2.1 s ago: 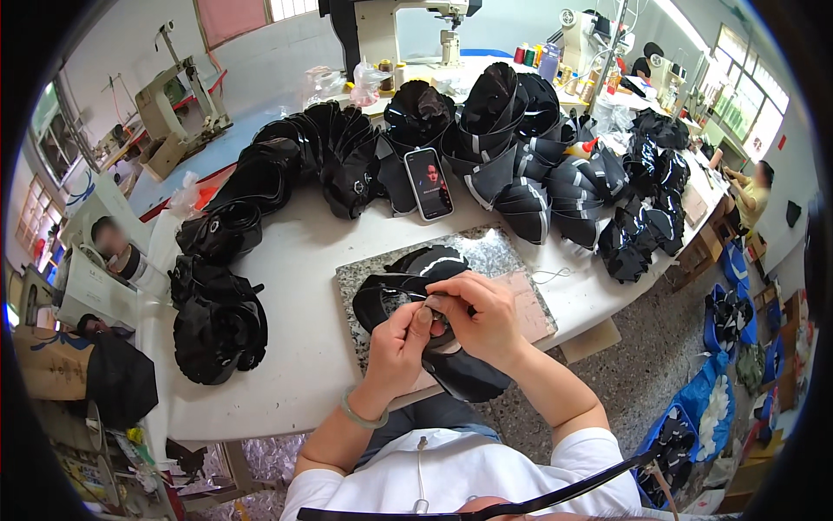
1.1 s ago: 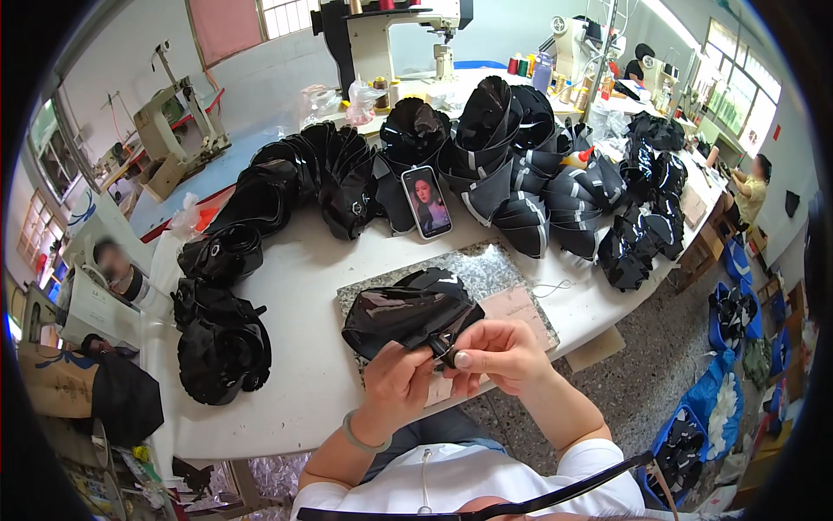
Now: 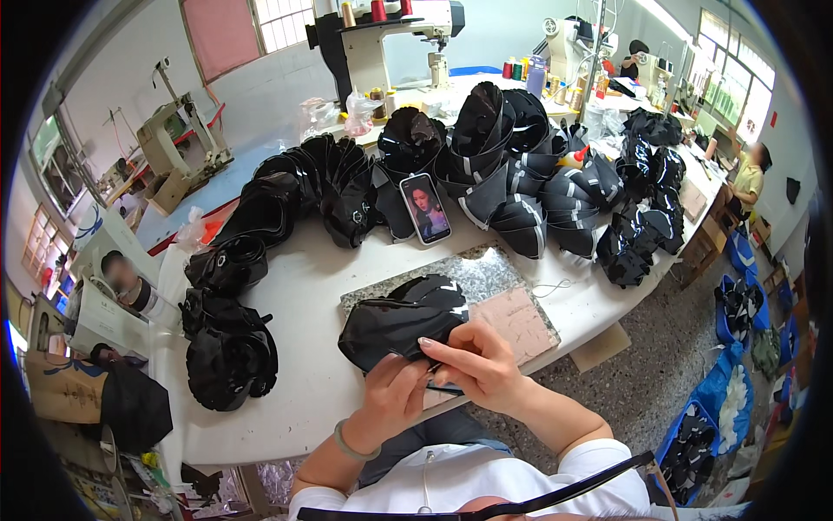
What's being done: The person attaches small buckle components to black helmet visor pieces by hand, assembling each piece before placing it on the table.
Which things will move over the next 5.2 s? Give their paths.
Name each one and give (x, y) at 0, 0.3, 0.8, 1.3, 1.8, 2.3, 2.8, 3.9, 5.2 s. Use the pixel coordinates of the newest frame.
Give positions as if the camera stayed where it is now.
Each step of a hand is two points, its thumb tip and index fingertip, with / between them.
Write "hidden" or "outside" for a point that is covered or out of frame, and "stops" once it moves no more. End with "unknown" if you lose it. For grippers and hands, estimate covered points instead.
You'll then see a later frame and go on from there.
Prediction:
black glossy piece with buckle strap: (397, 332) (398, 334) (429, 353) (559, 289) (544, 288) stops
black glossy piece with buckle strap: (436, 287) (436, 287) (436, 287) (436, 287) (424, 318) (429, 327) (428, 351) (425, 354) (421, 355)
left hand: (425, 372)/(429, 362) (429, 374)/(432, 367) (448, 385)/(447, 373) (417, 363)/(406, 345) (410, 349)/(409, 344) (424, 344)/(416, 329) (415, 335)/(421, 336) (412, 338)/(417, 337) outside
right hand: (438, 367)/(428, 342) (441, 367)/(427, 346) (457, 355)/(467, 348) (575, 293)/(590, 258) (427, 324)/(430, 302) (429, 327)/(430, 296) (439, 333)/(433, 319) (426, 346)/(420, 334) (424, 354)/(418, 344)

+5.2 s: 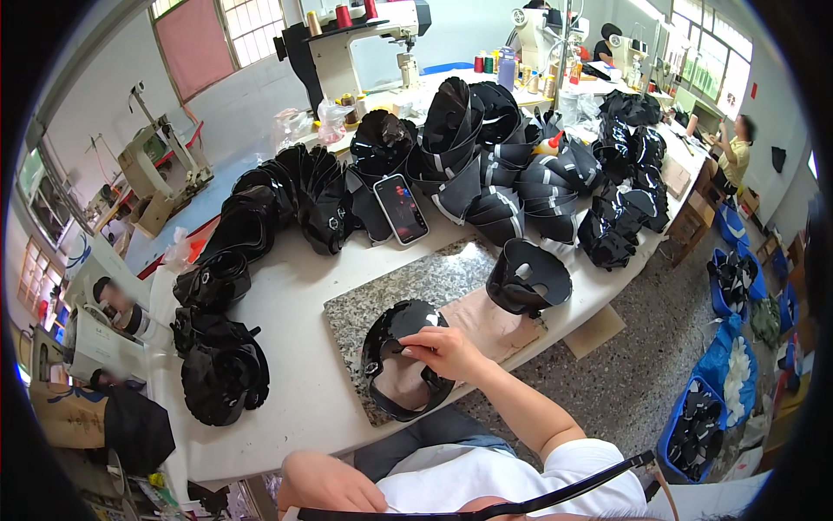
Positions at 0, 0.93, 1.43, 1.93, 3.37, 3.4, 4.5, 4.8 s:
right hand: (410, 353)/(404, 344) (410, 354)/(404, 345) (411, 354)/(405, 345) (411, 350)/(409, 341) (421, 362)/(418, 353) (419, 363)/(417, 354) (412, 370)/(410, 361) (410, 363)/(401, 346)

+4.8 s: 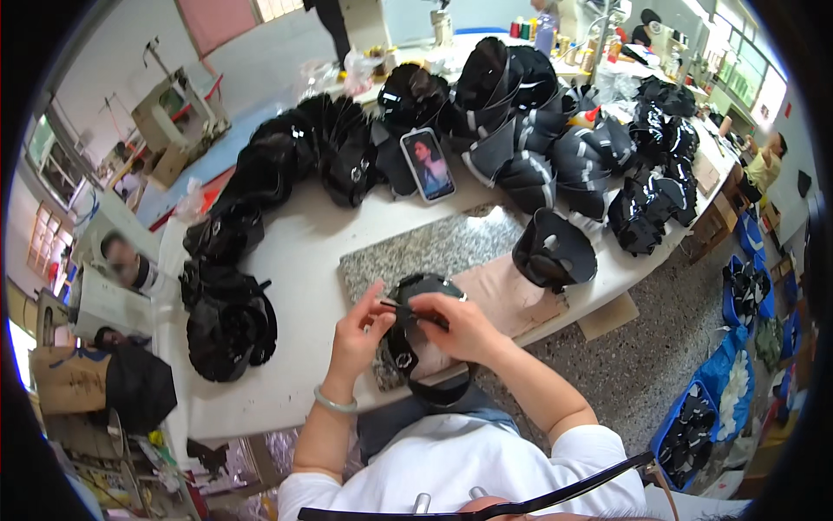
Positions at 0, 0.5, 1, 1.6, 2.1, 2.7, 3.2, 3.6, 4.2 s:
black glossy piece with buckle strap: (428, 332) (431, 336) (438, 330) (443, 332) (439, 335) (436, 341) (434, 338) (418, 309) (421, 281)
left hand: (394, 321)/(388, 303) (429, 381)/(420, 361) (401, 367)/(400, 352) (386, 341)/(388, 325) (383, 342)/(385, 329) (381, 346)/(380, 335) (381, 341)/(370, 318) (392, 326)/(357, 290) (409, 320)/(401, 290)
right hand: (425, 329)/(417, 310) (425, 322)/(419, 305) (421, 340)/(417, 328) (412, 347)/(405, 340) (400, 349)/(399, 342) (394, 353)/(394, 347) (397, 349)/(396, 341) (398, 304)/(404, 293) (418, 303)/(413, 279)

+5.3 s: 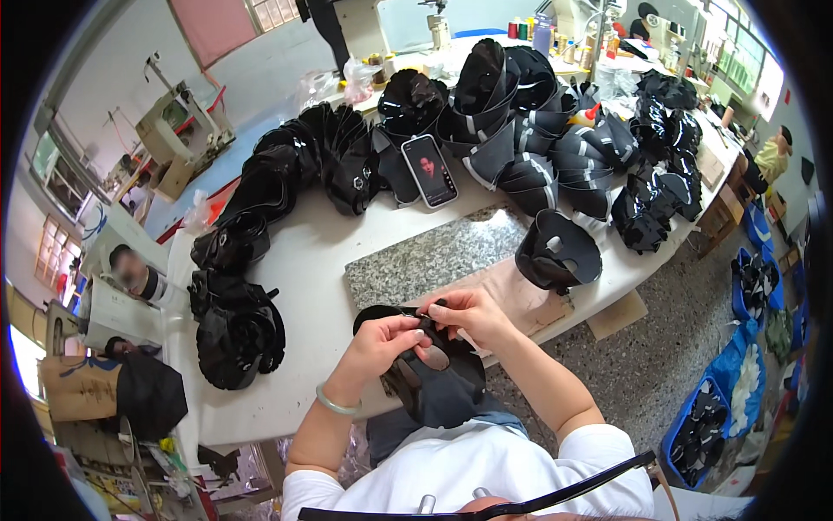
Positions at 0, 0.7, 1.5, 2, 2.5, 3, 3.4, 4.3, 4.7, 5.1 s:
black glossy piece with buckle strap: (427, 365) (430, 355) (392, 319) (386, 321) (394, 335) (400, 322) (392, 316) (379, 330) (402, 360) (476, 363)
left hand: (418, 333)/(426, 329) (411, 326)/(424, 324) (402, 330)/(419, 326) (408, 332)/(420, 339) (420, 349)/(420, 353) (412, 340)/(408, 340) (410, 342)/(412, 336) (424, 362)/(416, 354) (417, 371)/(400, 389) (478, 416)/(464, 406)
right hand: (431, 311)/(420, 308) (429, 322)/(421, 313) (428, 354)/(422, 353) (432, 343)/(421, 335) (422, 333)/(418, 325) (432, 336)/(415, 333) (435, 339)/(437, 330) (421, 345)/(407, 326) (436, 335)/(439, 312) (511, 314)/(482, 295)

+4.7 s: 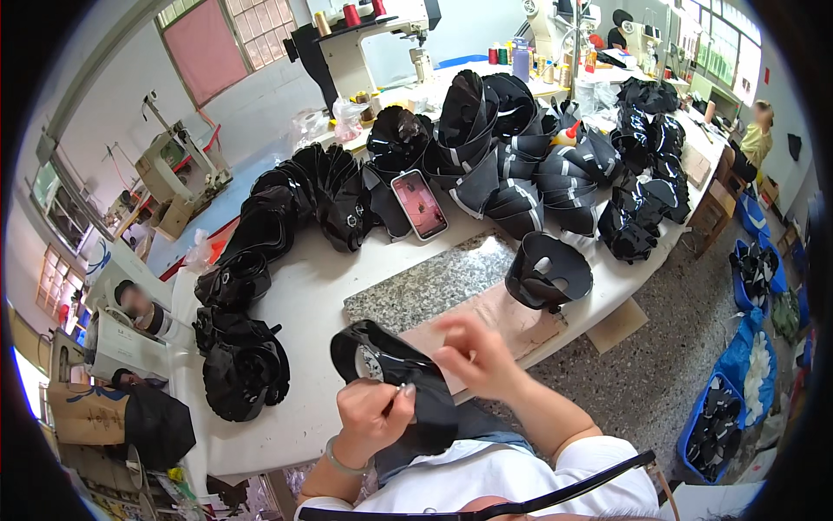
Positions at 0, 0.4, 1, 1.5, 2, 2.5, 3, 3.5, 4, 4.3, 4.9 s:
black glossy piece with buckle strap: (548, 272) (548, 272) (548, 272) (541, 272) (574, 262) (691, 157) (647, 188) (636, 192) stops
black glossy piece with buckle strap: (396, 382) (467, 379) (637, 248) (606, 244) (584, 253) (696, 156) (650, 184) (639, 187) stops
stack of black glossy pieces: (245, 376) (245, 376) (245, 376) (245, 376) (245, 376) (245, 376) (245, 376) (245, 376) (225, 384) (198, 315) (225, 273)
left hand: (416, 395)/(400, 413) (478, 434)/(463, 426) (446, 499)/(414, 487) (431, 415)/(429, 401) (459, 387)/(459, 378) (478, 398)/(476, 387) (483, 401)/(479, 389) (331, 367)/(311, 354) (247, 379)/(241, 386) (250, 350)/(242, 342) (287, 294)/(256, 272)
right hand: (432, 360)/(433, 339) (503, 335)/(475, 319) (643, 268)/(656, 232) (552, 245)/(559, 237) (566, 264)/(591, 216) (656, 172)/(665, 166) (635, 176)/(642, 186) (522, 306)/(520, 297) (489, 336)/(489, 335) (483, 337)/(484, 334) (481, 340)/(482, 336)

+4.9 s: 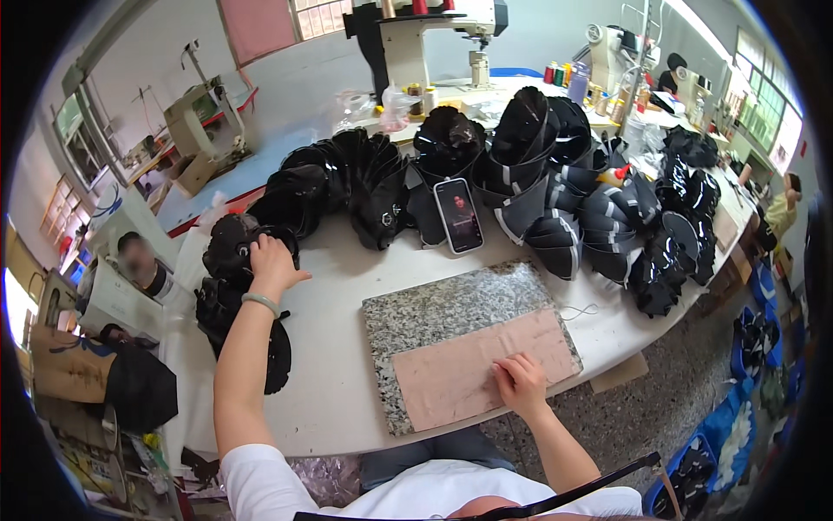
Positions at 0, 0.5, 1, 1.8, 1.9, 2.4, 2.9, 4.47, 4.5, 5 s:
stack of black glossy pieces: (243, 244) (236, 255) (419, 318) (433, 358) (439, 358) stops
stack of black glossy pieces with ring ornament: (269, 242) (244, 239) (422, 293) (432, 335) (439, 336) (445, 332) stops
left hand: (307, 278)/(278, 249) (252, 285)/(225, 256) (442, 406)/(434, 367) (410, 395)/(391, 372) (416, 389)/(401, 366) (451, 380)/(453, 357) (436, 361)/(444, 348) (436, 363)/(440, 351) (436, 362)/(439, 351) (432, 365)/(429, 361)
right hand: (499, 367)/(501, 364) (500, 367)/(501, 364) (510, 363)/(511, 356) (436, 360)/(428, 341) (452, 360)/(445, 340) (485, 366)/(484, 356) (473, 358)/(471, 348) (448, 373)/(449, 358) (447, 372)/(448, 355) (440, 370)/(439, 360)

